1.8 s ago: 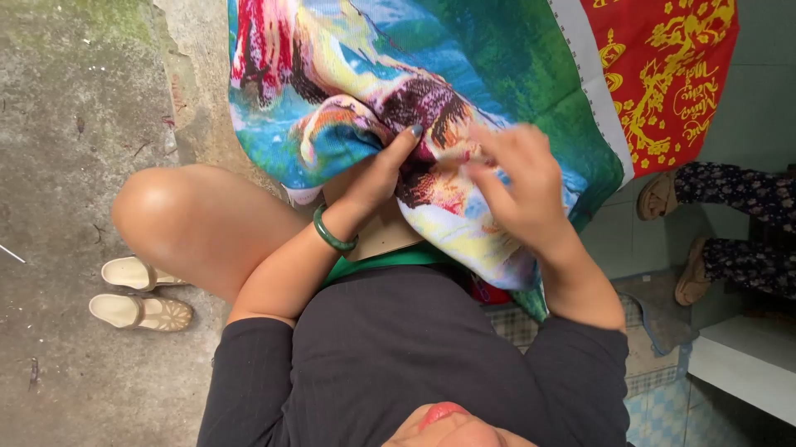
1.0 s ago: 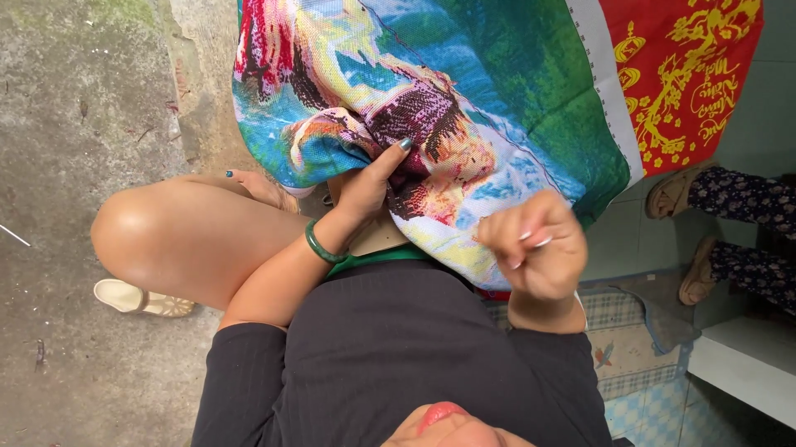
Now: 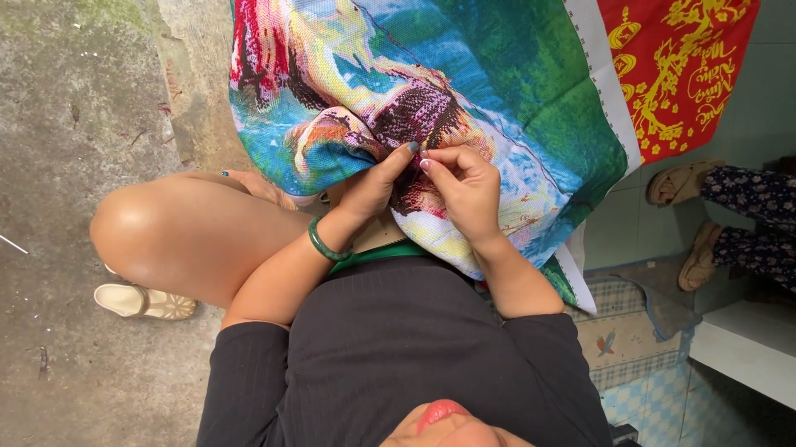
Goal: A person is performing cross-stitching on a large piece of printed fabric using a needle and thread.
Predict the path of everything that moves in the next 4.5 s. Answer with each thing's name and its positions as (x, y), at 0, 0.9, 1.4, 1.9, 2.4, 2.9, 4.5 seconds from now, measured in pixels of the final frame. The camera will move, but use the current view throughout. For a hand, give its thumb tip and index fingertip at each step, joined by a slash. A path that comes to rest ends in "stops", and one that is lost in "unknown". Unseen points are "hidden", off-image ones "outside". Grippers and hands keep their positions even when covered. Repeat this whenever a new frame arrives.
large printed cross-stitch fabric: (435, 96) (438, 98) (439, 97) (437, 99) (437, 99) (436, 99) (490, 71)
needle with dark thread: (419, 156) (418, 153) (417, 151) (420, 152) (420, 152) (420, 151) (468, 151)
left hand: (433, 151)/(423, 137) (431, 150)/(423, 136) (432, 138)/(416, 134) (426, 140)/(410, 138) (431, 143)/(414, 137) (434, 137)/(421, 142) (427, 123)/(434, 128)
right hand: (421, 166)/(424, 156) (421, 159)/(424, 150) (422, 157)/(423, 150) (427, 145)/(427, 153) (425, 146)/(429, 156) (423, 146)/(428, 155) (472, 153)/(474, 151)

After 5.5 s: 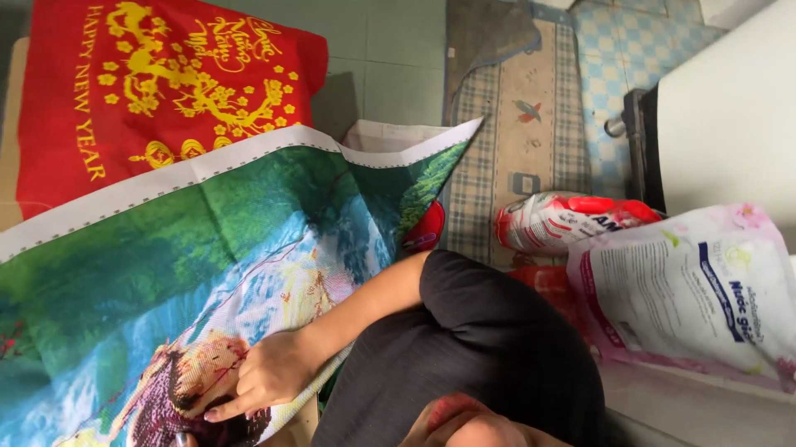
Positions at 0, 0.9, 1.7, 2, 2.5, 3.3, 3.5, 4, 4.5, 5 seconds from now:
large printed cross-stitch fabric: hidden (172, 297) (222, 287) (181, 310) (207, 309) (202, 342) (200, 349) (196, 352) (200, 348) (203, 343)
needle with dark thread: hidden hidden hidden hidden (245, 388) (239, 368) (234, 371) (236, 370) stops
right hand: (247, 406)/(212, 416) (248, 393)/(189, 329) (270, 345)/(230, 346) (258, 339)/(234, 332) (247, 387)/(243, 384) (247, 361)/(237, 364) (241, 366)/(238, 368) (241, 367)/(236, 366) (238, 366)/(238, 364) (239, 367)/(243, 361)

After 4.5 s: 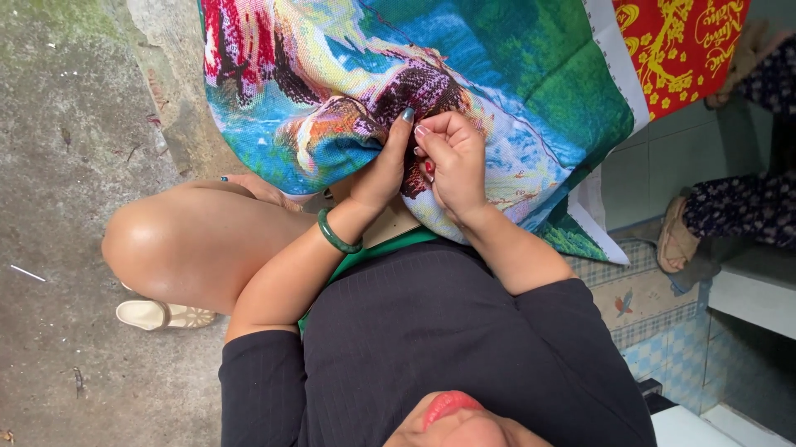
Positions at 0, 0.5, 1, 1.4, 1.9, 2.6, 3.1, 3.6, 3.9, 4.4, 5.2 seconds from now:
left hand: (421, 112)/(425, 116) (432, 102)/(414, 102) (414, 109)/(410, 111) (411, 116)/(404, 109) (421, 108)/(407, 111) (421, 110)/(411, 109) (423, 115)/(410, 111) (420, 118)/(411, 114) (423, 118)/(411, 115) (435, 109)/(423, 109) (435, 109)/(422, 110)

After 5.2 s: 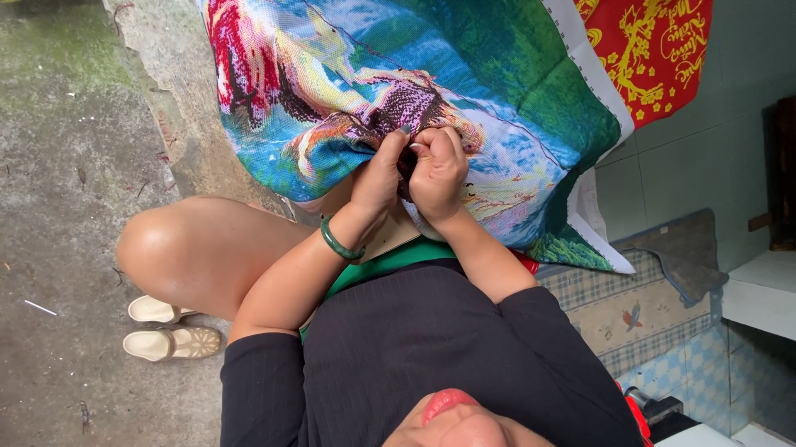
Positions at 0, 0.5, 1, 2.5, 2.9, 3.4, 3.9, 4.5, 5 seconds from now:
needle with dark thread: (412, 143) (407, 139) (408, 124) (434, 121) (393, 179) (414, 161) (413, 150) stops
left hand: (422, 124)/(411, 127) (418, 121)/(407, 120) (393, 135)/(412, 127) (394, 146)/(404, 138) (405, 147)/(400, 138) (412, 146)/(406, 138) (416, 146)/(410, 138) (419, 148)/(413, 141) (413, 144)/(402, 138)
right hand: (413, 135)/(413, 148) (409, 135)/(412, 140) (413, 119)/(412, 120) (438, 126)/(439, 114) (394, 184)/(395, 172) (419, 159)/(417, 159) (419, 155)/(415, 148) (418, 152)/(414, 145) (418, 146)/(416, 149)

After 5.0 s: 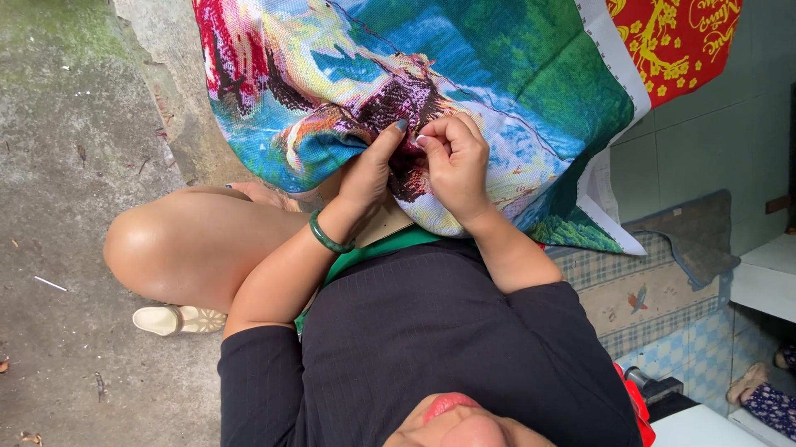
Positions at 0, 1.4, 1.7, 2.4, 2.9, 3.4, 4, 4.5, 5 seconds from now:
needle with dark thread: (417, 137) (558, 65) (555, 76) (416, 151) (415, 138) (414, 136) (416, 136) (418, 139) (421, 131)
left hand: (416, 129)/(405, 121) (399, 137)/(418, 126) (399, 136)/(417, 123) (410, 121)/(403, 117) (411, 126)/(405, 119) (411, 123)/(408, 120) (415, 129)/(407, 121) (413, 133)/(402, 120) (421, 136)/(411, 123)
right hand: (421, 131)/(420, 135) (564, 71)/(560, 62) (560, 74)/(554, 72) (421, 153)/(417, 148) (417, 144)/(418, 134) (416, 143)/(416, 134) (419, 135)/(423, 136) (421, 129)/(421, 140) (415, 129)/(430, 111)

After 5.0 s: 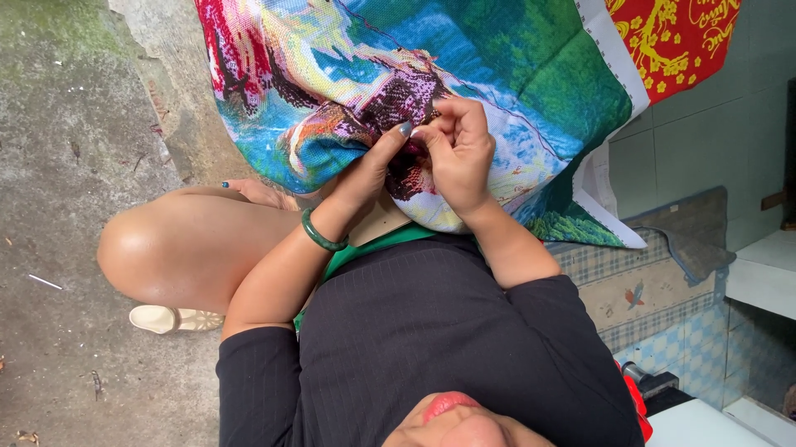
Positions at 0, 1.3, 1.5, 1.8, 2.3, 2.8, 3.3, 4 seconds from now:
needle with dark thread: (420, 127) (429, 145) (422, 132) (418, 133) (418, 131) (418, 133) stops
left hand: (420, 132)/(410, 118) (414, 133)/(404, 120) (413, 135)/(405, 122) (412, 137)/(403, 122) (420, 129)/(407, 115) (426, 110)/(405, 108) (427, 116)/(408, 109) (436, 118)/(416, 111)
right hand: (414, 125)/(429, 106) (431, 145)/(431, 143) (422, 141)/(423, 131) (422, 139)/(422, 132) (425, 137)/(423, 128) (422, 127)/(424, 135) (422, 124)/(426, 137) (426, 124)/(429, 140)

